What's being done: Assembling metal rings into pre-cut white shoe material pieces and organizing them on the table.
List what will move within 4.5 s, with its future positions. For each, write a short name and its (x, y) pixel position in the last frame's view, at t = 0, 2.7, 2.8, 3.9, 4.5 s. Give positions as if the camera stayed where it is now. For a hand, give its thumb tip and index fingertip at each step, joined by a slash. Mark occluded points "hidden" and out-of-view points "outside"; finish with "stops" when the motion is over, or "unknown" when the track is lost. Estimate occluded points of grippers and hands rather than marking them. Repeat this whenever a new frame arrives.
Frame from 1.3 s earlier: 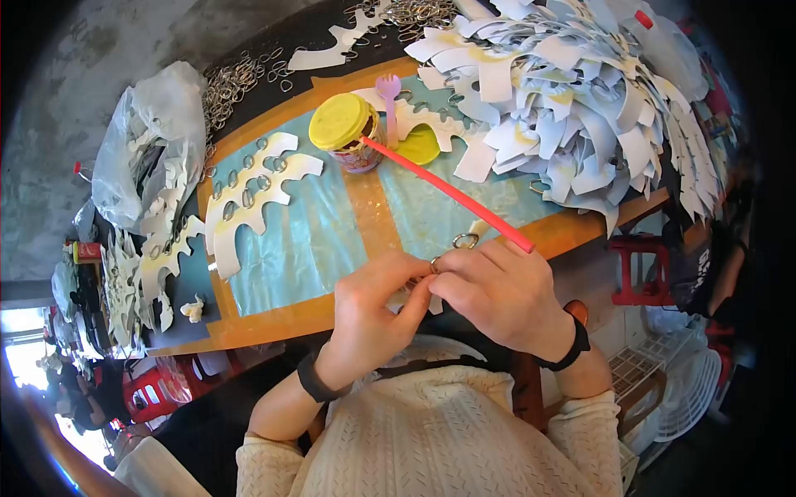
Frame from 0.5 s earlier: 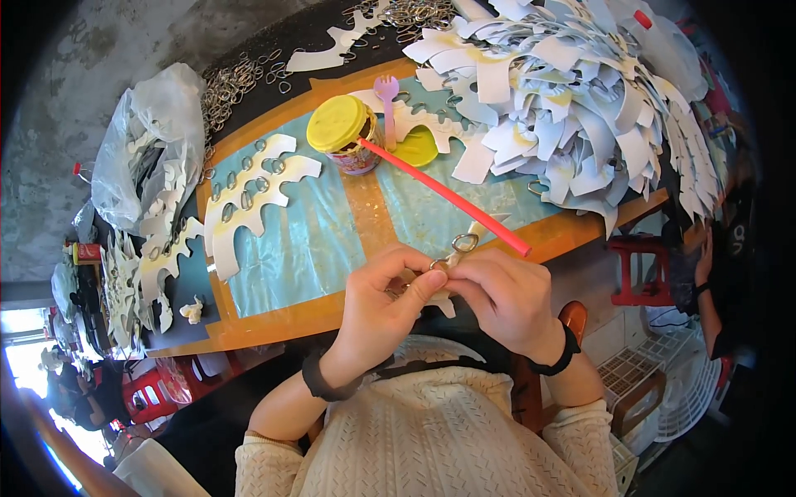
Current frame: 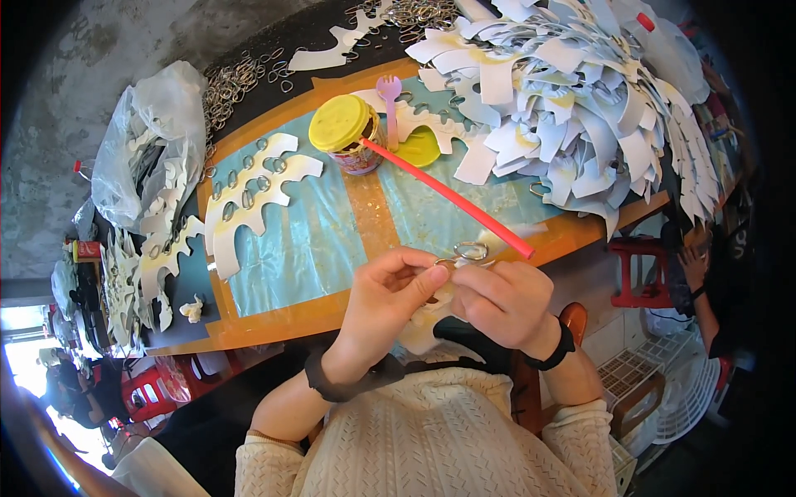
white shoe piece with metal rings: (438, 304) (464, 279) (465, 276) (423, 309) (405, 259)
left hand: (439, 273)/(442, 266) (442, 272)/(445, 253) (444, 275)/(445, 250) (388, 294)/(335, 230) (389, 291)/(351, 244)
right hand: (462, 298)/(470, 298) (477, 322)/(451, 287) (477, 322)/(450, 288) (429, 281)/(437, 246) (437, 245)/(411, 243)

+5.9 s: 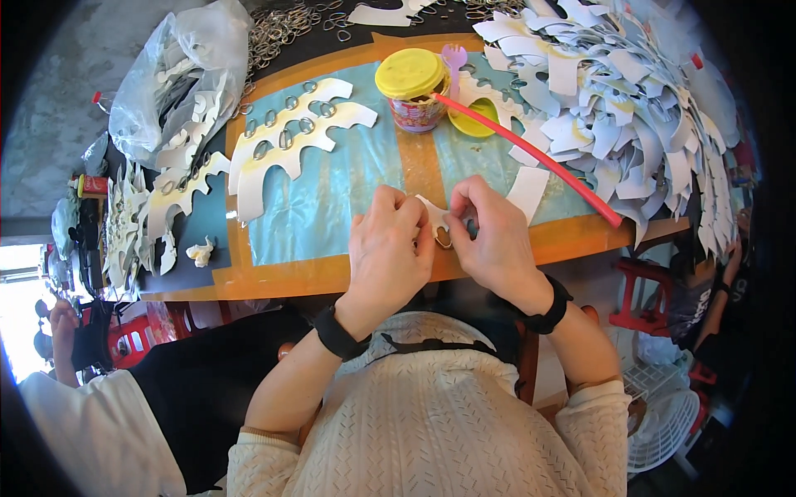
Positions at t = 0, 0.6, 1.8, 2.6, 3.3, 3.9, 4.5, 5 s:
white shoe piece with metal rings: (440, 219) (455, 203) (466, 203) (468, 203) (471, 207) (464, 212) (466, 207) (434, 240)
left hand: (422, 229)/(420, 224) (419, 229)/(418, 221) (413, 269)/(435, 233) (429, 262)/(439, 236) (428, 270)/(440, 245) (432, 231)/(438, 212) (421, 233)/(416, 212) (434, 286)/(420, 234)
right hand: (454, 218)/(459, 206) (459, 226)/(454, 227) (479, 244)/(460, 221) (457, 245)/(453, 231) (461, 259)/(457, 244) (499, 230)/(490, 216) (513, 220)/(531, 193) (489, 209)/(503, 169)

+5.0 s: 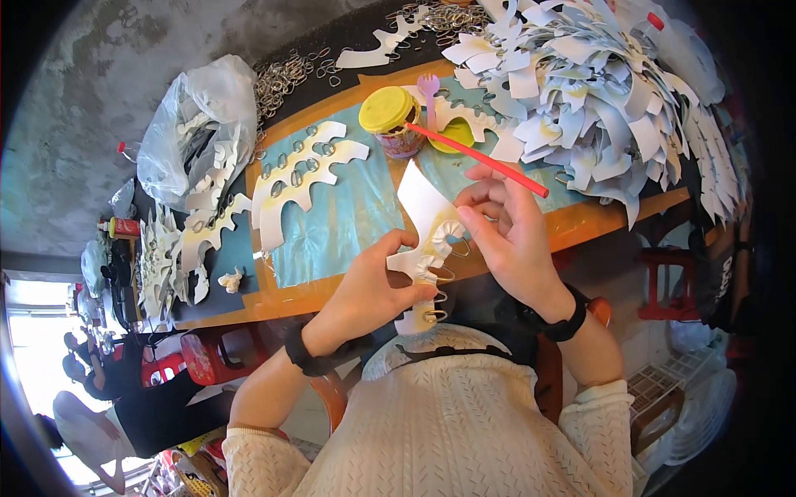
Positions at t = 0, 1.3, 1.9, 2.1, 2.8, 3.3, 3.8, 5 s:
left hand: (433, 290)/(417, 246) (447, 272)/(425, 228) (439, 254)/(437, 233) (435, 254)/(429, 228) (457, 297)/(443, 264) (435, 279)/(426, 247) (438, 287)/(434, 252) (437, 267)/(430, 240)
right hand: (467, 214)/(474, 176) (459, 276)/(464, 253) (458, 266)/(462, 244) (456, 266)/(462, 244) (452, 265)/(468, 229) (450, 277)/(453, 232) (455, 297)/(448, 235) (460, 283)/(463, 241)

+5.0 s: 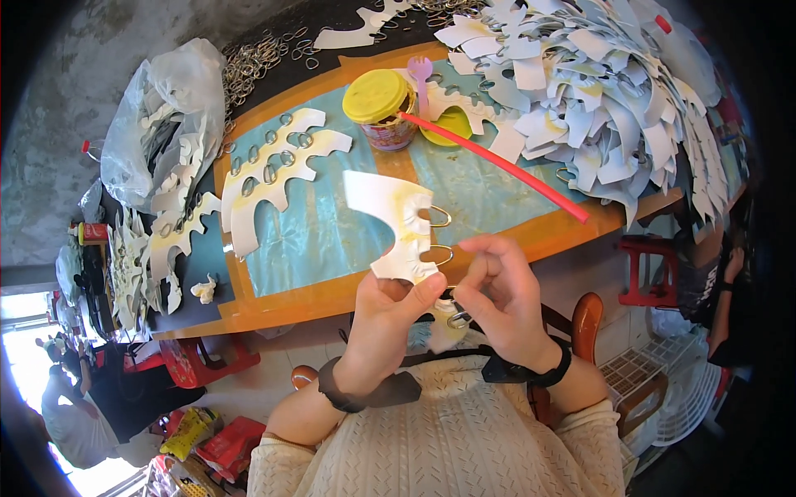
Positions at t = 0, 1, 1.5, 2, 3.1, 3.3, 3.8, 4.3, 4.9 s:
white shoe piece with metal rings: (410, 255) (416, 250) (432, 256) (429, 256) (445, 267) (445, 267) (447, 260) (447, 257) (422, 271)
left hand: (435, 277)/(425, 244) (445, 291)/(403, 227) (452, 306)/(411, 242) (453, 308)/(421, 257) (469, 312)/(426, 221) (471, 309)/(426, 215) (468, 302)/(427, 215) (462, 288)/(432, 220) (456, 299)/(453, 285)
right hand: (460, 293)/(464, 248) (469, 298)/(472, 248) (470, 300)/(486, 240) (470, 301)/(487, 243) (480, 298)/(487, 245) (483, 296)/(492, 247) (492, 310)/(502, 297) (470, 293)/(473, 293) (469, 299)/(476, 302)

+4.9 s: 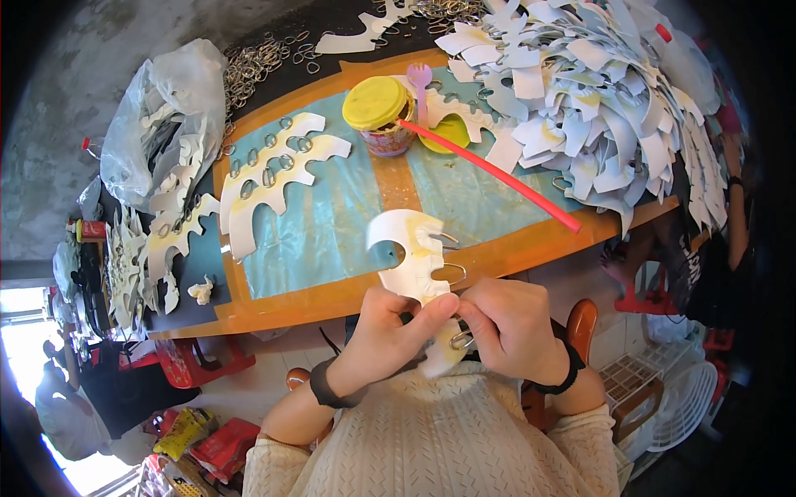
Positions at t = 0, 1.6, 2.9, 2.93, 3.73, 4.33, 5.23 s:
white shoe piece with metal rings: (417, 276) (427, 277) (462, 263) (460, 264) (405, 283) (340, 274) (441, 273)
left hand: (449, 303)/(447, 290) (452, 313)/(452, 300) (482, 282)/(471, 268) (480, 276)/(471, 266) (428, 307)/(431, 280) (378, 316)/(365, 272) (465, 325)/(438, 273)
right hand: (462, 304)/(469, 307) (462, 279)/(466, 297) (504, 268)/(506, 271) (503, 271)/(507, 273) (451, 297)/(469, 294) (393, 307)/(399, 301) (476, 332)/(483, 340)

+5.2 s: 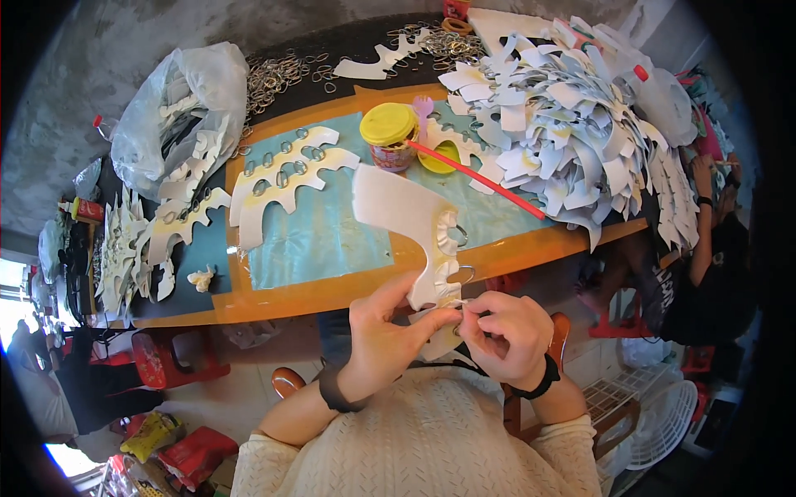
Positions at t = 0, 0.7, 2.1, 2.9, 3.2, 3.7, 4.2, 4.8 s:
white shoe piece with metal rings: (435, 267) (448, 256) (423, 246) (426, 248) (418, 247) (425, 251) (423, 255) (409, 251)
left hand: (454, 314)/(432, 269) (459, 304)/(437, 249) (447, 280)/(437, 251) (456, 288)/(418, 230) (449, 274)/(418, 232) (445, 272)/(421, 234) (443, 262)/(430, 232) (440, 261)/(419, 225)
right hand: (464, 319)/(471, 321) (468, 306)/(474, 297) (454, 290)/(490, 262) (462, 279)/(490, 245) (458, 294)/(473, 268) (457, 289)/(468, 291) (463, 280)/(472, 282) (460, 294)/(469, 291)

